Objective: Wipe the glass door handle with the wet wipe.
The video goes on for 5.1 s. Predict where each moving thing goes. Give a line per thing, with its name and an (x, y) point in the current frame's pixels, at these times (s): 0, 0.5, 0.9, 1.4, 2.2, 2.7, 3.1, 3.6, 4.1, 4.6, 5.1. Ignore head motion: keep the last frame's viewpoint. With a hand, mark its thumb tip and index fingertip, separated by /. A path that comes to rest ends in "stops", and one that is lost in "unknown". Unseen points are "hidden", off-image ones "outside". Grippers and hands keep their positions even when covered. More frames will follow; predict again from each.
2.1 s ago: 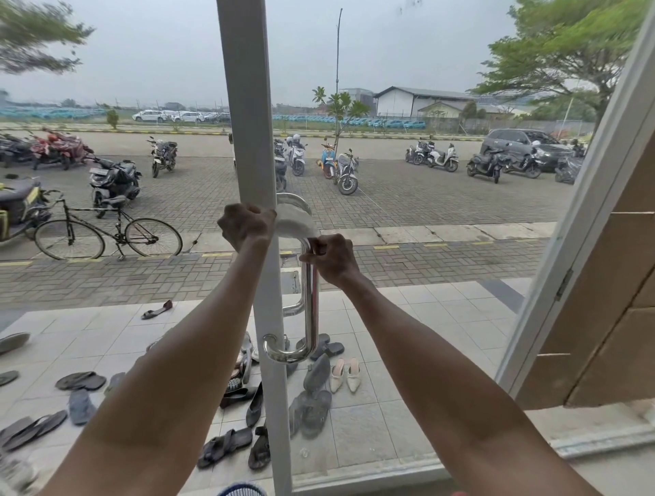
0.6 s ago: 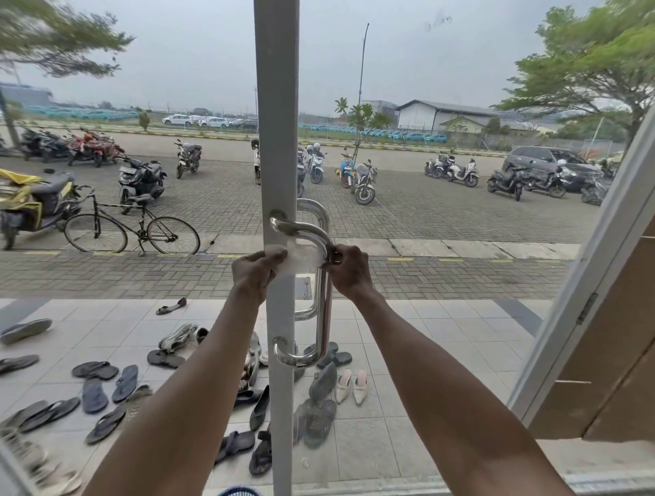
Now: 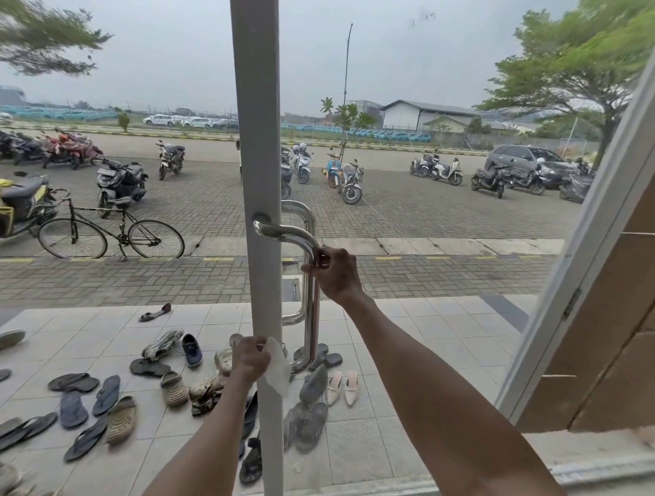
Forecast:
white wet wipe: (274, 365) (284, 365) (283, 367) (278, 367) (287, 371) hidden hidden hidden (314, 353) (294, 365) (273, 377)
left hand: (266, 348)/(270, 344) (266, 352)/(269, 350) (266, 371)/(274, 363) (263, 356)/(265, 344) (268, 374)/(283, 364) (265, 364)/(274, 352) (263, 366)/(271, 352) (273, 383)/(279, 377) (315, 363)/(304, 358) (270, 374)/(278, 366) (274, 373)/(280, 367)

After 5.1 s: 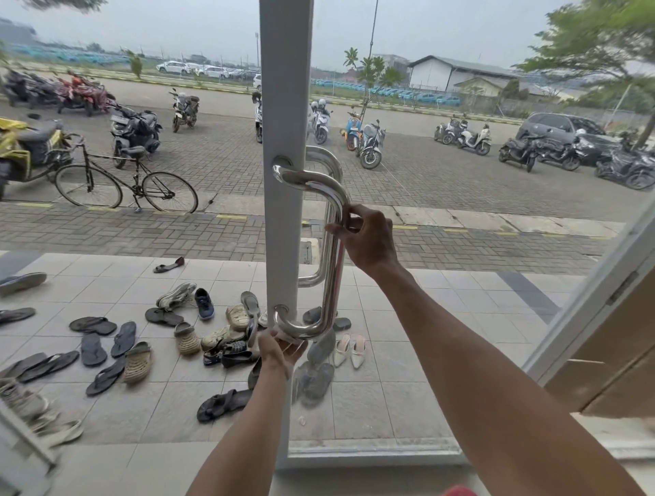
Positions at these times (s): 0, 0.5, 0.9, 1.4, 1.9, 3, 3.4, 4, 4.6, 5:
white wet wipe: (288, 340) (283, 333) (328, 330) (295, 336) (285, 307) (288, 317) (318, 318) (329, 243) (331, 257) (332, 264)
left hand: (289, 336)/(296, 330) (241, 325)/(284, 324) (281, 319)/(328, 318) (267, 310)/(297, 316) (298, 318)/(296, 323) (274, 345)/(289, 314) (338, 346)/(328, 327) (334, 242)/(342, 256) (327, 254)/(342, 259) (331, 265)/(337, 256)
right hand: (325, 228)/(334, 219) (327, 228)/(335, 221) (327, 227)/(337, 220) (326, 227)/(337, 219) (326, 227)/(335, 217) (327, 226)/(335, 217) (329, 226)/(337, 216) (327, 225)/(337, 221) (335, 236)/(339, 222) (333, 261)/(334, 258)

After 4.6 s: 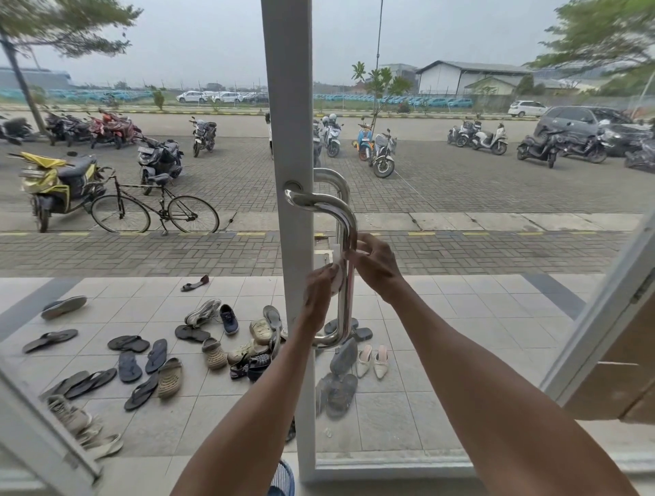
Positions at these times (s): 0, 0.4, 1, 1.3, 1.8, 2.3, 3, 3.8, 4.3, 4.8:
white wet wipe: (341, 270) (342, 276) (348, 281) (343, 285) (340, 285) (342, 278) (336, 211) hidden hidden (332, 208)
left hand: (337, 268)/(351, 272) (341, 277)/(346, 269) (344, 288)/(352, 276) (328, 292)/(334, 276) (308, 277)/(301, 247) (290, 281)/(289, 243) (296, 288)/(295, 255) (306, 286)/(303, 254) (303, 286)/(297, 269) (309, 284)/(293, 246)
right hand: (342, 250)/(346, 238) (343, 274)/(344, 271) (356, 281)/(357, 272) (347, 291)/(356, 285) (334, 288)/(342, 282) (335, 282)/(343, 283) (329, 220)/(336, 215) (301, 198)/(295, 195) (281, 194)/(278, 194) (341, 214)/(345, 212)

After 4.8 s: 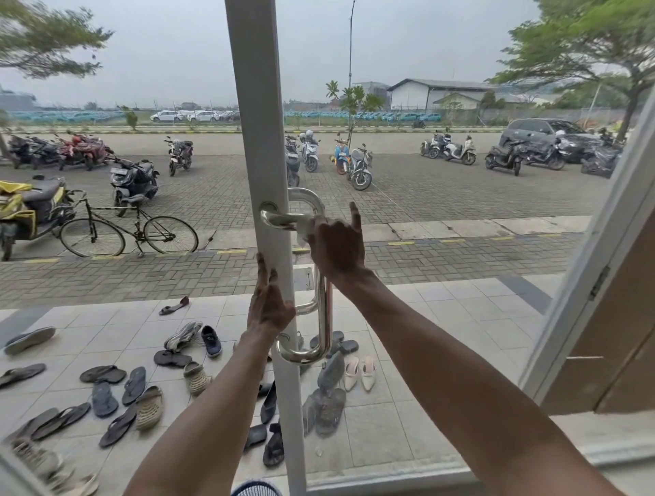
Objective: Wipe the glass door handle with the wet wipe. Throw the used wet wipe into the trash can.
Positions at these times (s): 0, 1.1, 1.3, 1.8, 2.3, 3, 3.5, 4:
white wet wipe: (306, 227) (324, 343) (318, 354) (280, 353) (259, 363) (219, 441) outside outside
left hand: (288, 302)/(271, 265) (281, 308)/(274, 266) (282, 309)/(274, 269) (283, 311)/(277, 272) (252, 322)/(251, 300) (212, 455)/(216, 450) outside outside
right hand: (315, 232)/(319, 230) (315, 343)/(322, 349) (307, 348)/(311, 363) (278, 341)/(271, 349) (251, 369)/(256, 363) (215, 456)/(216, 444) outside/(239, 492) outside

